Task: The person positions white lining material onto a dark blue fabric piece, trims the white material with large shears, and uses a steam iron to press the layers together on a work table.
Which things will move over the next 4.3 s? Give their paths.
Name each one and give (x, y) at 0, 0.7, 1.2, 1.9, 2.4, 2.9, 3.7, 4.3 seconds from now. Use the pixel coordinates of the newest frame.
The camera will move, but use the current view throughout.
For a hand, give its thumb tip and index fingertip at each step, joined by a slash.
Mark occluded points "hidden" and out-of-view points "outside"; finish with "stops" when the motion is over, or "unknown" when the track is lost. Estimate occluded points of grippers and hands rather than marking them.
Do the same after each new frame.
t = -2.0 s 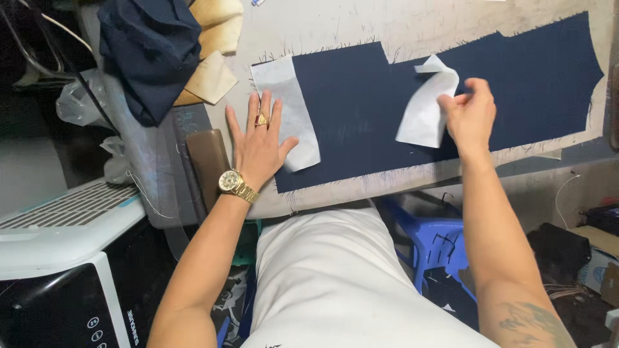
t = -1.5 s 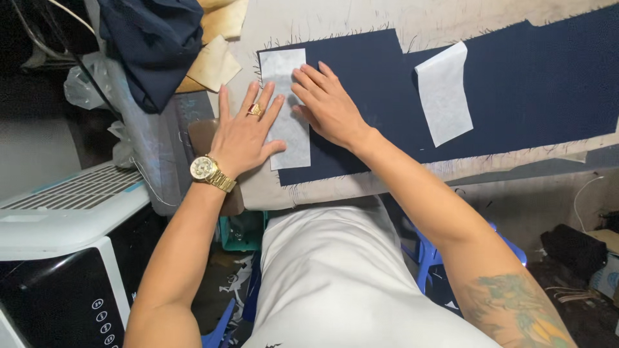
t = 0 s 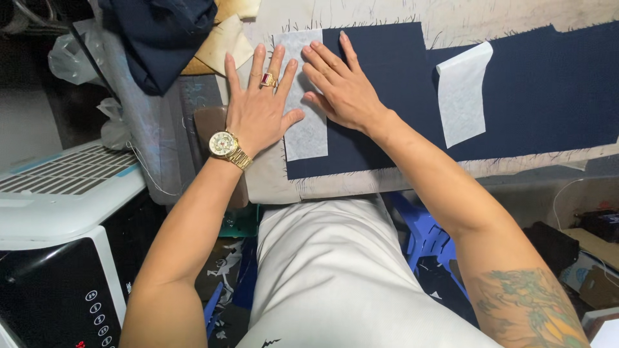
steam iron: hidden hidden hidden hidden hidden outside (292, 57) (287, 182)
left hand: (306, 113)/(296, 59) (303, 114)/(293, 57) (303, 112)/(290, 54) (309, 163)/(283, 156) (314, 158)/(291, 151) (277, 186)/(266, 176) (220, 170)/(212, 157) (208, 173)/(202, 160)

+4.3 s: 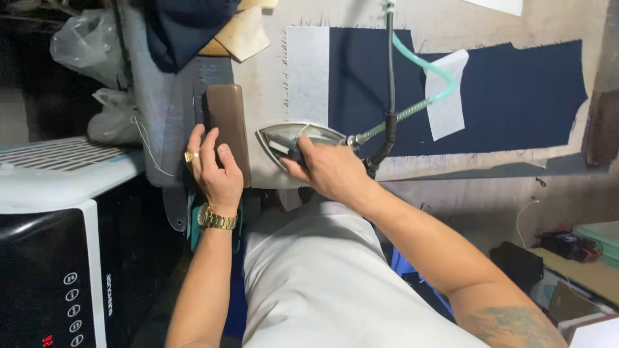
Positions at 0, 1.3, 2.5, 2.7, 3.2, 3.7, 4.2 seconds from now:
steam iron: (302, 148) (311, 49) (302, 155) (304, 116) (306, 50) (306, 42) (306, 41)
cream and tan cloth: (244, 24) outside (243, 3) stops
left hand: (220, 145)/(217, 130) outside (216, 139)/(204, 121) (145, 111)/(123, 94) (157, 97)/(142, 86) stops
right hand: (283, 157)/(306, 155) (292, 18)/(323, 31) (287, 146)/(312, 146) (291, 93)/(316, 97) (288, 14)/(318, 16) (287, 4)/(317, 6) (288, 4)/(318, 4)

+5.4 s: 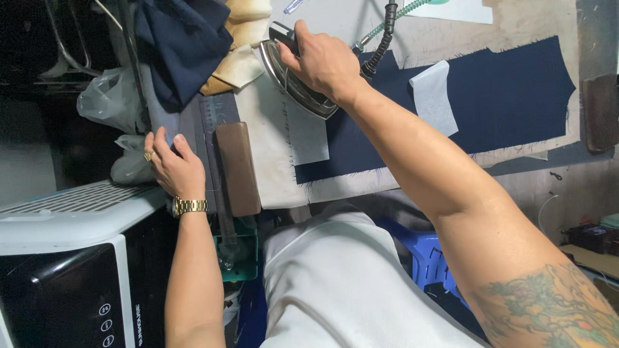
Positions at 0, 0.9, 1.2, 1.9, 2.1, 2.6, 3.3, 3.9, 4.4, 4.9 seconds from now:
steam iron: (298, 75) (299, 75) (298, 75) (298, 76) (299, 75) (299, 75) (301, 105) (302, 125) (301, 100) (300, 145)
right hand: (279, 46)/(305, 45) (279, 46)/(304, 44) (279, 46)/(305, 45) (278, 47)/(305, 44) (279, 46)/(305, 44) (279, 46)/(305, 44) (282, 83)/(307, 78) (284, 106)/(309, 101) (281, 73)/(307, 72) (283, 133)/(306, 127)

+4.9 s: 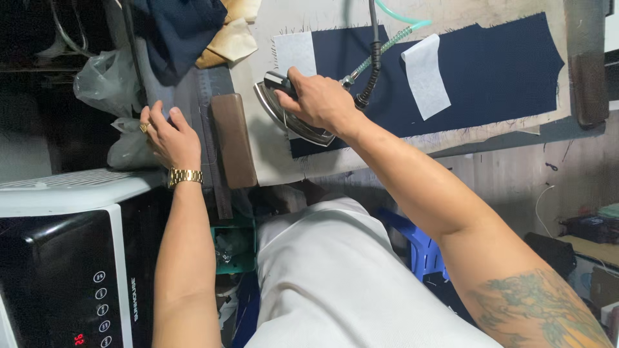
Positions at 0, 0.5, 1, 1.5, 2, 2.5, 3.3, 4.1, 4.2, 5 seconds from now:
steam iron: (293, 109) (297, 135) (299, 144) (299, 139) (298, 87) (297, 98) (298, 130) (297, 140) (296, 132) (294, 60)
right hand: (275, 95)/(298, 92) (280, 129)/(302, 122) (284, 138)/(303, 132) (284, 127)/(307, 126) (280, 59)/(307, 64) (278, 80)/(303, 79) (281, 121)/(305, 117) (283, 130)/(305, 129) (281, 118)/(305, 120) (273, 31)/(301, 36)

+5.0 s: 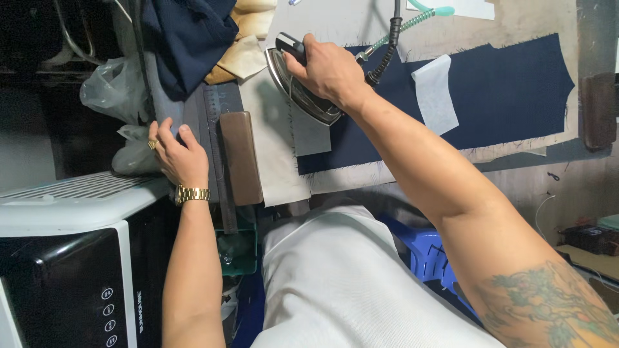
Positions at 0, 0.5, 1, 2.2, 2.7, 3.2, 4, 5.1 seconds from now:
steam iron: (304, 82) (302, 68) stops
right hand: (283, 55)/(312, 59) (283, 39)/(312, 40) stops

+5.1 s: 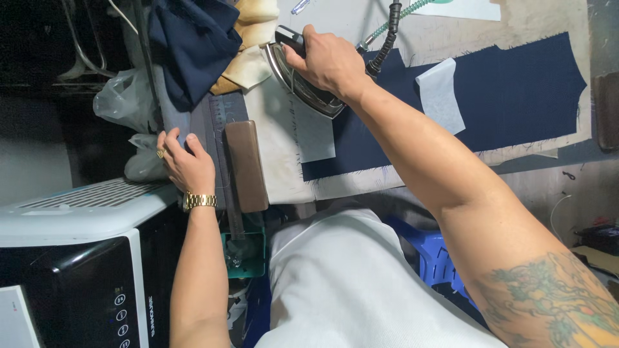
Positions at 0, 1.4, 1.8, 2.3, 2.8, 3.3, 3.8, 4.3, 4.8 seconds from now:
steam iron: (305, 75) (309, 169) (308, 166) (308, 140) (310, 153) (292, 90) (302, 72) (310, 102) (324, 159)
right hand: (284, 47)/(314, 47) (290, 162)/(313, 155) (295, 153)/(318, 153) (294, 131)/(317, 127) (303, 142)/(323, 147) (283, 55)/(302, 68) (286, 50)/(311, 44) (298, 102)/(308, 91) (308, 192)/(315, 173)

